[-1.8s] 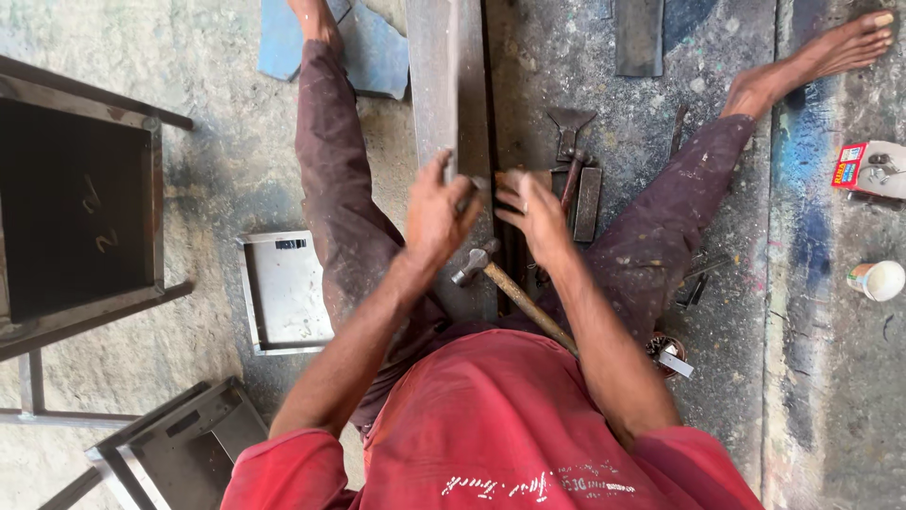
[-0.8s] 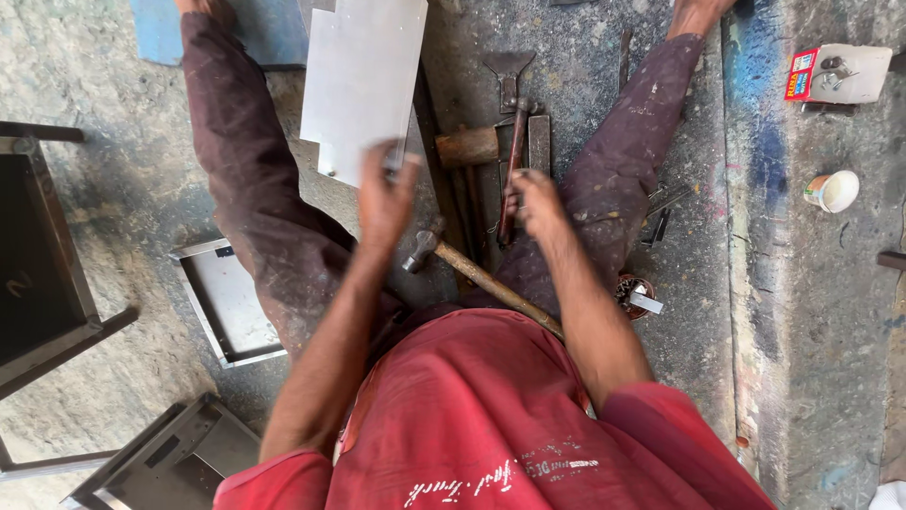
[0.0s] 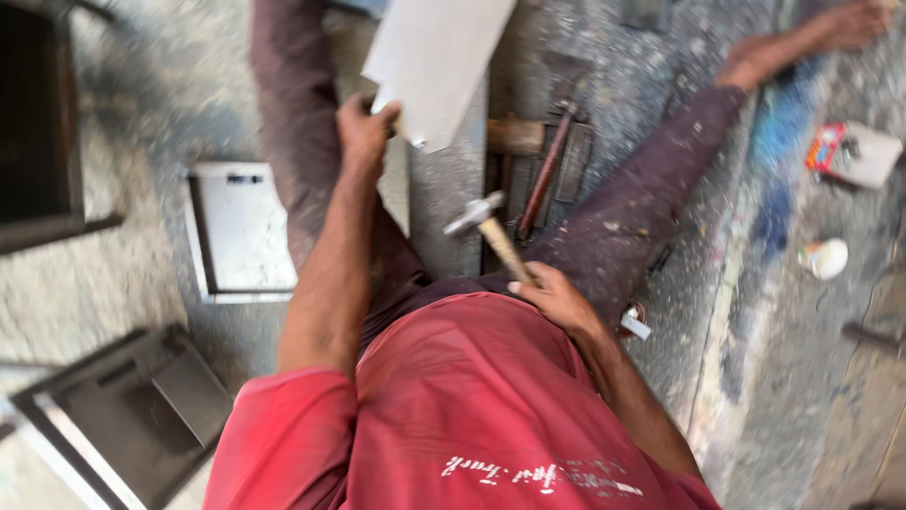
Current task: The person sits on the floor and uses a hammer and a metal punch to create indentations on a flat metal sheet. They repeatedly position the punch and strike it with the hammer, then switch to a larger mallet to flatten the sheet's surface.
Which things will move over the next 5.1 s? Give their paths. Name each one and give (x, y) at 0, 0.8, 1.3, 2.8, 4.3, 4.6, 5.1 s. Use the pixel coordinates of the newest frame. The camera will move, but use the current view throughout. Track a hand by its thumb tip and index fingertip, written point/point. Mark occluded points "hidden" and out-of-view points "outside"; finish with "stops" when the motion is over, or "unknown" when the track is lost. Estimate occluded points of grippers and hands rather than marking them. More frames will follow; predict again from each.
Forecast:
flat notched metal sheet: (436, 60) (466, 46) (463, 42) (473, 65) (473, 67) (469, 73) (473, 77)
ball-peen hammer with light wooden handle: (500, 244) (462, 181) (459, 189) (476, 208) (519, 129) (505, 1) (480, 10)
left hand: (397, 102)/(385, 93) (426, 100)/(413, 93) (427, 99)/(415, 96) (437, 113)/(424, 106) (435, 120)/(413, 65) (432, 126)/(409, 74) (433, 129)/(409, 74)
right hand: (509, 286)/(516, 282) (509, 212)/(514, 176) (511, 213)/(514, 178) (521, 223)/(527, 187) (539, 163)/(556, 123) (516, 58)/(538, 7) (502, 53)/(510, 8)

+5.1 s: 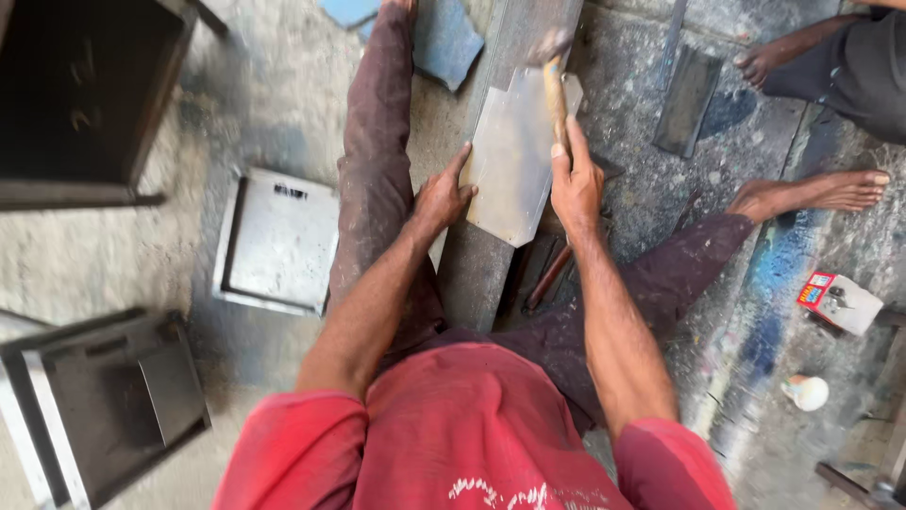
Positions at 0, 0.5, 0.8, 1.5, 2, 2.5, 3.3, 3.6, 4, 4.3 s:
flat notched metal sheet: (521, 156) (520, 155) (517, 155) (509, 155) (488, 165) (494, 164) (494, 163) (508, 152) (497, 73) (460, 100)
ball-peen hammer with light wooden handle: (558, 111) (558, 102) (565, 109) (609, 132) (562, 117) (560, 111) (548, 119) (583, 203) (540, 233) (538, 241)
left hand: (474, 190)/(466, 139) (475, 190)/(461, 143) (466, 189)/(458, 182) (495, 189)/(459, 168) (476, 200)/(450, 194) (480, 197)/(452, 186) (489, 191)/(451, 182) (474, 149)/(462, 139) (490, 91)/(493, 90) (468, 135)/(475, 128)
right hand: (557, 144)/(572, 111) (557, 145)/(572, 116) (565, 147)/(584, 116) (601, 165)/(621, 136) (565, 155)/(586, 119) (561, 154)/(576, 123) (551, 157)/(562, 130) (578, 218)/(582, 193) (537, 250)/(539, 231) (540, 264)/(535, 241)

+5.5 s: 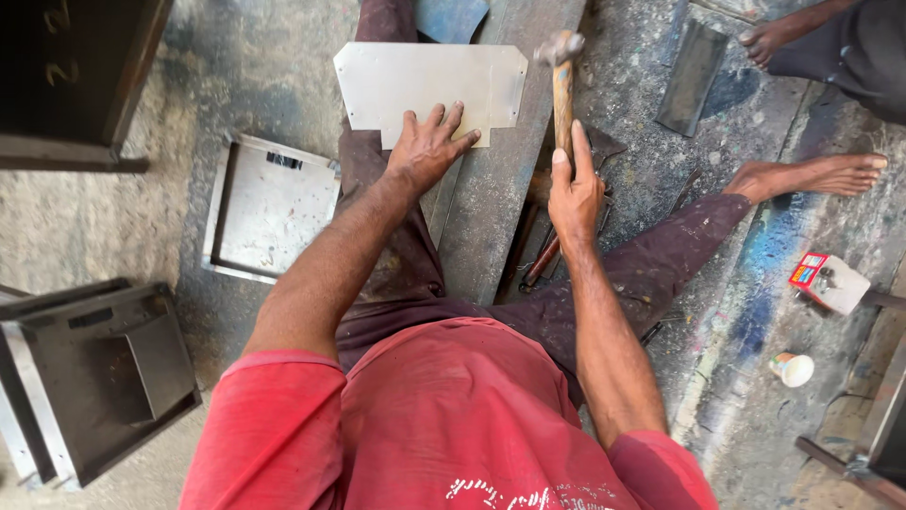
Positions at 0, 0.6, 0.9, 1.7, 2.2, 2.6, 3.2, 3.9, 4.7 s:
flat notched metal sheet: (430, 92) (433, 90) (432, 92) (432, 91) (433, 92) (440, 93) (489, 58) (496, 88) (498, 88)
ball-peen hammer with light wooden handle: (563, 113) (552, 109) (549, 111) (540, 151) (542, 155) (544, 192) (544, 220) (564, 198) (542, 189)
left hand: (434, 152)/(477, 133) (438, 157)/(478, 134) (432, 157)/(479, 133) (429, 156)/(479, 133) (432, 150)/(480, 131) (384, 73)/(345, 35) (447, 125)/(442, 114) (472, 136)/(456, 136) (472, 131)/(452, 127)
right hand: (560, 155)/(579, 124) (553, 147)/(569, 119) (551, 146)/(567, 118) (542, 187)/(555, 159) (543, 191)/(556, 164) (546, 221)/(560, 196) (541, 241)/(554, 216) (558, 236)/(575, 208) (543, 226)/(556, 200)

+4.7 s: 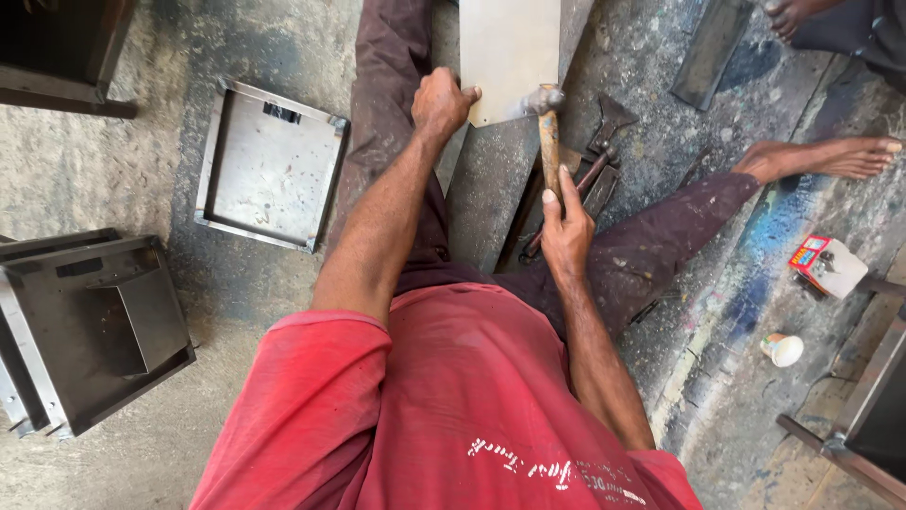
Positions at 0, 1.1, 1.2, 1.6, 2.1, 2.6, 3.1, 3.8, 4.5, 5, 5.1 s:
flat notched metal sheet: (510, 45) (517, 56) (516, 48) (516, 49) (498, 47) (485, 53) (487, 25) (499, 49) (508, 65) stops
ball-peen hammer with light wooden handle: (551, 156) (524, 168) (523, 166) (516, 176) (619, 195) (691, 169) (687, 157) stops
large wooden mallet: (563, 164) (563, 164) (563, 164) (563, 164) (563, 164) (563, 164) (549, 172) (563, 182) (641, 164) (733, 185) (715, 198)
left hand: (480, 91)/(459, 86) (492, 100)/(470, 96) (492, 99)/(470, 91) (492, 100)/(470, 95) (477, 102)/(455, 102) (465, 106)/(441, 105) (471, 74)/(456, 70) (516, 102)/(523, 74) (529, 100)/(539, 68) stops
right hand: (549, 195)/(563, 169) (537, 204)/(548, 176) (535, 205)/(546, 178) (531, 208)/(542, 182) (564, 217)/(574, 203) (625, 189)/(638, 179) (499, 200)/(523, 197) (517, 224)/(521, 224) (561, 241)/(574, 234) (599, 254)/(617, 250) (581, 247)/(596, 245)

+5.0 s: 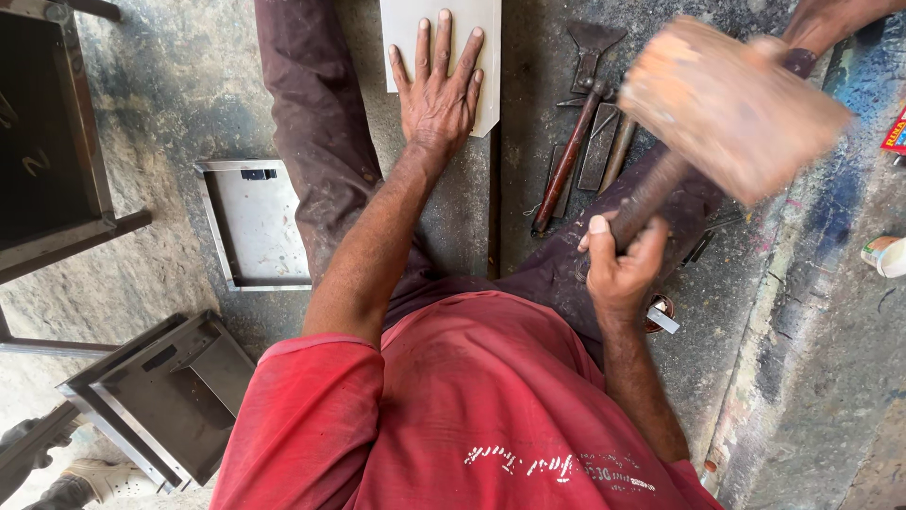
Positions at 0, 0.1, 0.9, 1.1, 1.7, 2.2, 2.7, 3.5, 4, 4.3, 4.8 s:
flat notched metal sheet: (443, 50) (442, 51) (444, 41) (445, 36) (448, 20) (447, 14) stops
large wooden mallet: (701, 142) (688, 158) (699, 164) (554, 167) (535, 173) stops
left hand: (479, 75)/(481, 35) (479, 73)/(480, 33) (478, 76)/(480, 31) (481, 72)/(483, 27) (483, 76)/(486, 31) (485, 76)/(487, 33) (448, 31)/(373, 5) (445, 16)/(402, 27) (440, 16)/(404, 26) (445, 14)/(385, 4) (441, 17)/outside
right hand: (597, 227)/(617, 217) (578, 222)/(594, 215) (582, 222)/(590, 219) (531, 238)/(539, 228) (520, 244)/(526, 236) (522, 244)/(529, 235) stops

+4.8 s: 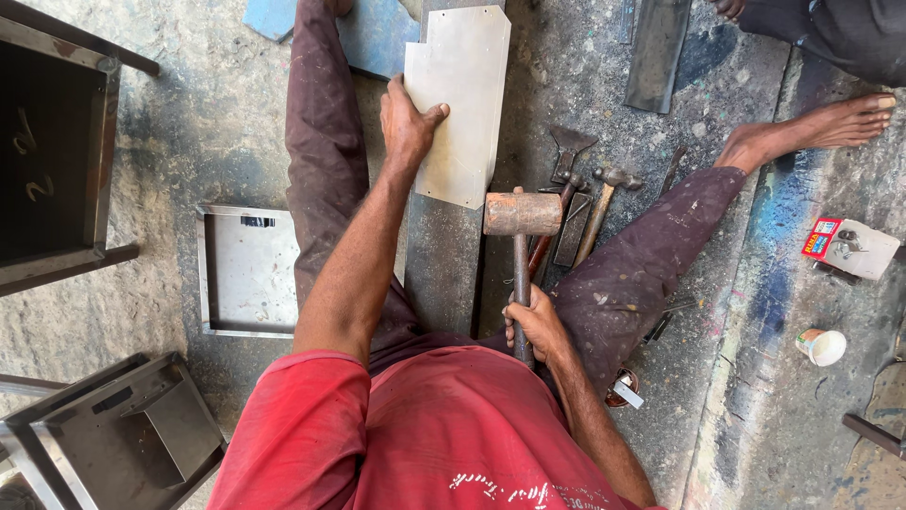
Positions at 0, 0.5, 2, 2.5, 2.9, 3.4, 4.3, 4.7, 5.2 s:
large wooden mallet: (521, 246) (521, 246) (710, 57) (547, 69) (541, 111) (618, 113) (570, 71) (714, 225) (536, 192)
left hand: (447, 109)/(396, 75) (446, 108)/(391, 73) (468, 162)/(485, 67) (470, 158)/(485, 65) (469, 159)/(485, 64) (471, 159)/(490, 68) (473, 166)/(489, 71) (474, 169)/(484, 65) (476, 169)/(482, 64)

